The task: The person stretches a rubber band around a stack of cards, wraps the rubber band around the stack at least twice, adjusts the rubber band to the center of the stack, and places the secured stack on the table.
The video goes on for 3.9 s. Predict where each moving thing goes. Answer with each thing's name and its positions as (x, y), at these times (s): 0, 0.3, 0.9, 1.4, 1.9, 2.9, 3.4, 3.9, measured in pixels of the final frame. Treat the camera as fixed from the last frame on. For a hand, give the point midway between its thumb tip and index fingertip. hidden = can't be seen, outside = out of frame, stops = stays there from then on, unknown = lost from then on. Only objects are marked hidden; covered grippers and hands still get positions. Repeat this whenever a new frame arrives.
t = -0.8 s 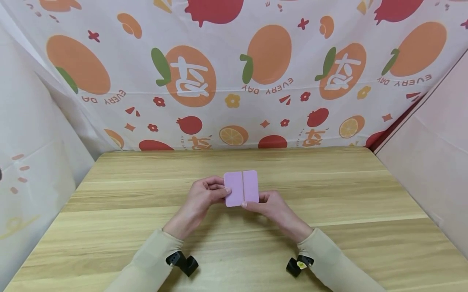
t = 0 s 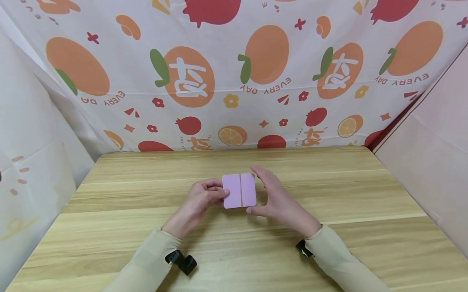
pink card stack with rubber band: (239, 191) (241, 193) (244, 192) (243, 191) (242, 191) (244, 198) stops
left hand: (216, 191) (218, 193) (218, 187) (222, 198) (220, 197) (224, 205) stops
right hand: (236, 190) (236, 195) (239, 195) (238, 195) (236, 195) (237, 201) stops

